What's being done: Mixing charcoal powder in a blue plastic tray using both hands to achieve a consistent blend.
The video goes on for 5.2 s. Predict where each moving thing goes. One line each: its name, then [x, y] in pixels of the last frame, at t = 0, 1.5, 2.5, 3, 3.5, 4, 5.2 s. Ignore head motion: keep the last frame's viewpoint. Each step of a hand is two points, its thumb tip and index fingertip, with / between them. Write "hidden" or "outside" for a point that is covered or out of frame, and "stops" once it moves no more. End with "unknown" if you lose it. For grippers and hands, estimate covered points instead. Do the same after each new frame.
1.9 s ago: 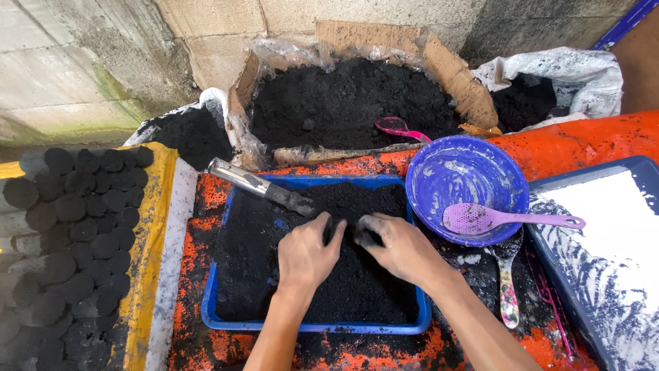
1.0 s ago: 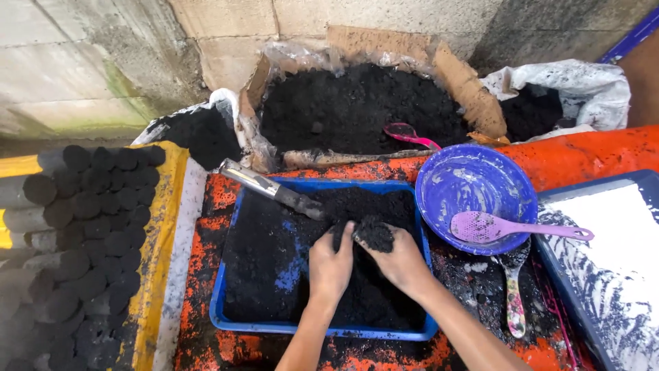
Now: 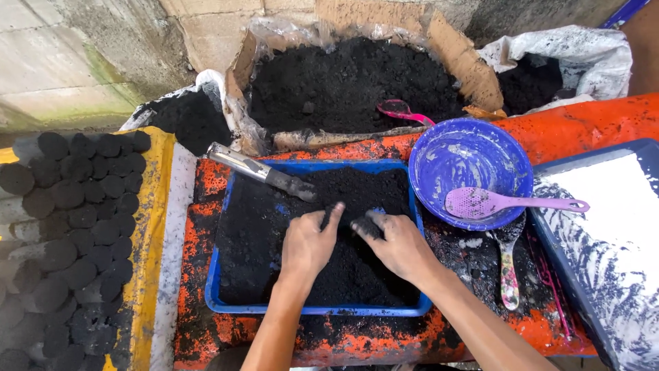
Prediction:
left hand: [340, 211]/[330, 236] [327, 206]/[323, 226] [326, 213]/[315, 228] [330, 231]/[325, 218] [335, 220]/[330, 219] [335, 221]/[320, 232] [365, 238]/[337, 200]
right hand: [358, 234]/[363, 225] [352, 239]/[351, 217] [361, 223]/[360, 203] [347, 229]/[338, 211] [352, 222]/[349, 208] [367, 212]/[366, 191] [363, 223]/[363, 200]

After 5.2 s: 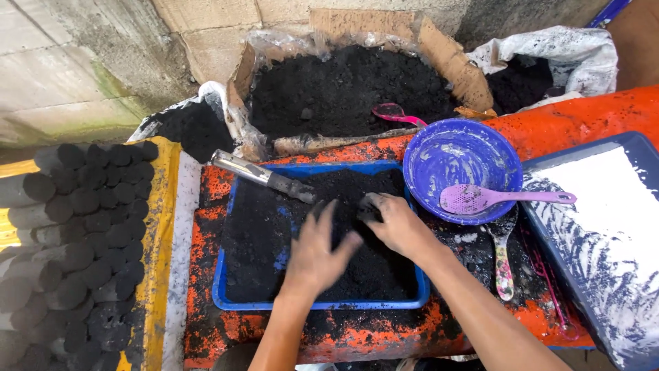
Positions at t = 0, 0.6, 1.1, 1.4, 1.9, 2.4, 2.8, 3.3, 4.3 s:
left hand: [361, 234]/[334, 199] [343, 227]/[334, 215] [356, 245]/[310, 216] [348, 221]/[335, 198] [338, 220]/[332, 232] [329, 214]/[324, 216] [346, 224]/[335, 207] [340, 222]/[326, 219] [335, 212]/[319, 200]
right hand: [360, 221]/[360, 199] [369, 227]/[369, 209] [351, 281]/[369, 193] [351, 233]/[343, 203] [358, 226]/[363, 227] [360, 220]/[363, 214] [355, 222]/[357, 194] [360, 226]/[358, 208] [352, 229]/[348, 208]

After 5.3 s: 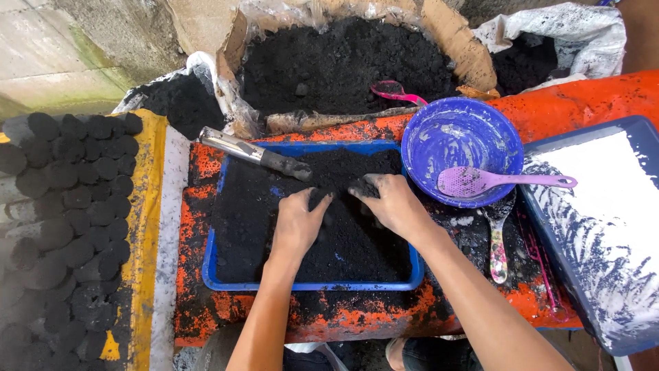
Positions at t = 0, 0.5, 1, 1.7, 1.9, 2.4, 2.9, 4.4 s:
black charcoal powder mixture: [329, 216] [332, 215] [328, 218] [330, 211] [330, 213] [330, 224] [321, 222] [348, 221]
left hand: [328, 198]/[327, 204] [324, 199]/[319, 183] [335, 207]/[305, 187] [331, 185]/[316, 183] [329, 186]/[323, 184] [343, 227]/[337, 197] [338, 222]/[321, 208] [363, 214]/[357, 186]
right hand: [352, 195]/[357, 183] [350, 203]/[351, 173] [343, 250]/[355, 178] [342, 203]/[345, 182] [341, 199]/[348, 179] [372, 262]/[365, 212] [325, 231]/[335, 193] [371, 209]/[370, 185]

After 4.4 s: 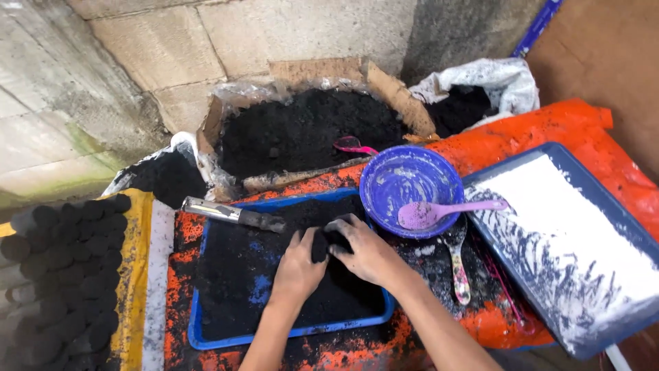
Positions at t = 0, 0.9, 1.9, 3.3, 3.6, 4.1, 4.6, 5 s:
black charcoal powder mixture: [314, 263] [307, 261] [304, 261] [303, 258] [301, 258] [301, 262] [308, 260] [310, 258]
left hand: [328, 254]/[322, 230] [305, 239]/[307, 240] [326, 245]/[310, 230] [322, 248]/[307, 246] [302, 233]/[301, 231] [303, 238]/[295, 243] [336, 236]/[310, 202] [332, 247]/[330, 231]
right hand: [331, 249]/[329, 228] [320, 249]/[329, 224] [319, 277]/[325, 245] [310, 273]/[312, 235] [323, 246]/[318, 240] [321, 237]/[325, 225] [334, 231]/[333, 219] [333, 236]/[332, 218]

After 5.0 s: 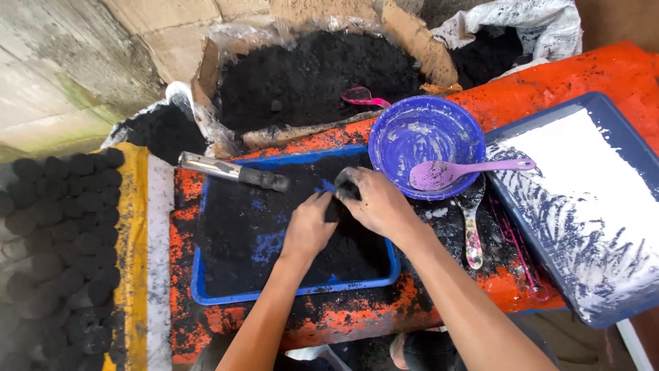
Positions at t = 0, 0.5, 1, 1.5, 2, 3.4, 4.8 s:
left hand: [338, 211]/[336, 194] [332, 207]/[304, 197] [302, 204]/[307, 215] [303, 198]/[301, 211] [303, 196]/[295, 220] [309, 198]/[304, 206] [294, 192]/[304, 224]
right hand: [339, 199]/[339, 180] [317, 244]/[325, 202] [335, 213]/[336, 213] [323, 212]/[325, 191] [319, 223]/[318, 202] [319, 196]/[329, 205] [317, 207]/[325, 215]

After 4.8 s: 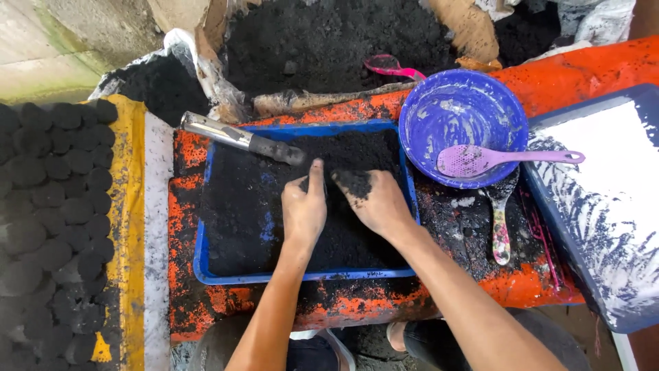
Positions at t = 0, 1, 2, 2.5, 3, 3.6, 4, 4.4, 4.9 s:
black charcoal powder mixture: [325, 202] [328, 202] [326, 204] [327, 202] [321, 217] [326, 205] [322, 205] [310, 211] [314, 209]
left hand: [319, 166]/[328, 204] [317, 172]/[308, 171] [365, 192]/[316, 172] [330, 162]/[326, 168] [322, 202]/[311, 174] [349, 195]/[340, 178] [312, 172]/[305, 177] [322, 193]/[288, 177] [347, 176]/[325, 133]
right hand: [342, 185]/[348, 194] [354, 186]/[356, 183] [335, 233]/[350, 161] [339, 186]/[342, 179] [366, 229]/[360, 187] [341, 196]/[345, 188] [353, 197]/[358, 187] [319, 192]/[337, 135] [345, 275]/[354, 185]

